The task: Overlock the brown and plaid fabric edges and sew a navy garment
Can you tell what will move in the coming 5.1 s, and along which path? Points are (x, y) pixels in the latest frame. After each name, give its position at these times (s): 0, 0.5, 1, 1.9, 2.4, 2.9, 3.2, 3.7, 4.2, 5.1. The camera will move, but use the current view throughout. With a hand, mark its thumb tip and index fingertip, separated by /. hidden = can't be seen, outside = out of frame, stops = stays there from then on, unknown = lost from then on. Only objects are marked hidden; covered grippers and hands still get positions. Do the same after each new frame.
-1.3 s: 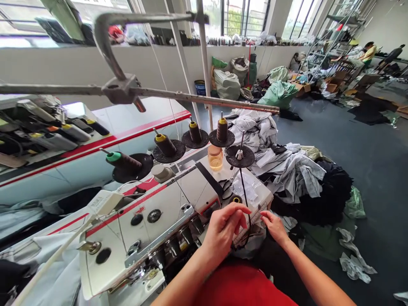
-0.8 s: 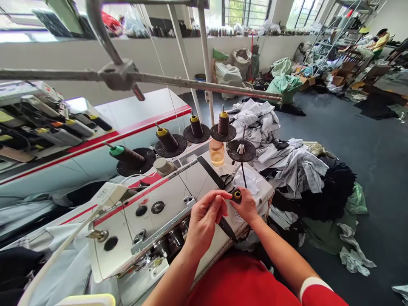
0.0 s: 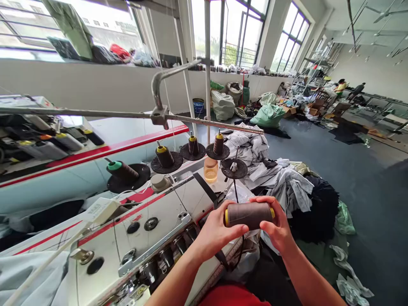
brown thread cone with yellow core: (249, 215) (248, 218) (250, 206) (235, 162) stops
left hand: (247, 228)/(241, 212) (247, 228)/(240, 214) (250, 217)/(242, 206) (242, 209)/(245, 217) (227, 211)/(229, 222) (222, 226)/(224, 237) (229, 257)/(232, 245) (234, 195)/(238, 192) (237, 196)/(240, 191) (222, 202)/(215, 187)
right hand: (261, 222)/(260, 203) (274, 193)/(272, 200) (265, 215)/(261, 198) (251, 181)/(248, 179) (260, 228)/(257, 227) (237, 198)/(241, 202) (245, 193)/(251, 198) (244, 189)/(245, 192) (242, 184)/(241, 193) (241, 183)/(244, 190)

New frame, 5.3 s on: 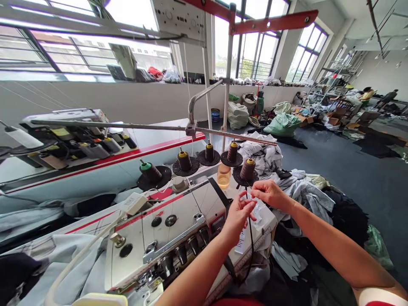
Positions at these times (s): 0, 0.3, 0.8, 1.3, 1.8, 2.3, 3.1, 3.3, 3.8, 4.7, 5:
left hand: (256, 201)/(251, 196) (241, 222)/(239, 233) (235, 248)/(233, 264) (226, 242)/(226, 251) (236, 250)/(233, 264) (231, 193)/(230, 196) (228, 226)/(227, 236) (240, 241)/(240, 241) (263, 159)/(260, 165) (252, 158)/(252, 154) (247, 159)/(254, 154)
right hand: (251, 192)/(255, 199) (252, 188)/(250, 188) (246, 211)/(240, 198) (249, 204)/(246, 204) (255, 211)/(253, 197) (260, 168)/(258, 173) (272, 174)/(272, 177) (269, 173)/(269, 176) (261, 154)/(263, 158) (254, 148)/(256, 155) (256, 145)/(256, 152)

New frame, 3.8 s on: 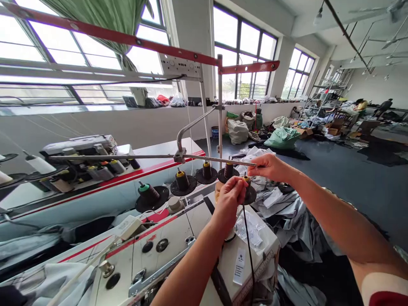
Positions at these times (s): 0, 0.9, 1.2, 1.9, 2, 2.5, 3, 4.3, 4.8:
left hand: (247, 180)/(247, 186) (243, 178)/(242, 173) (238, 179)/(244, 173) (239, 185)/(225, 170) (242, 189)/(233, 173) (255, 233)/(257, 237) (238, 209)/(239, 219) (228, 225)/(231, 236) (231, 225)/(233, 236)
right hand: (246, 175)/(250, 178) (243, 168)/(246, 174) (245, 165)/(247, 171) (248, 168)/(250, 172) (248, 168)/(250, 172) (247, 168)/(252, 173) (243, 174)/(241, 172) (236, 223)/(232, 223) (233, 231)/(237, 218)

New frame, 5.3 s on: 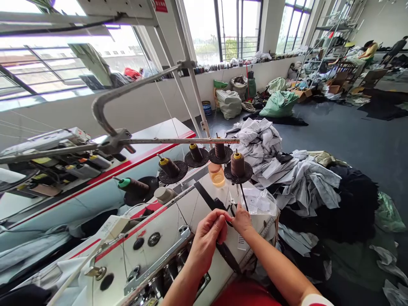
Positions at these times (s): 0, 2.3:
black-handled scissors: (232, 207) (218, 227)
right hand: (233, 217)/(237, 204) (237, 123)/(250, 107)

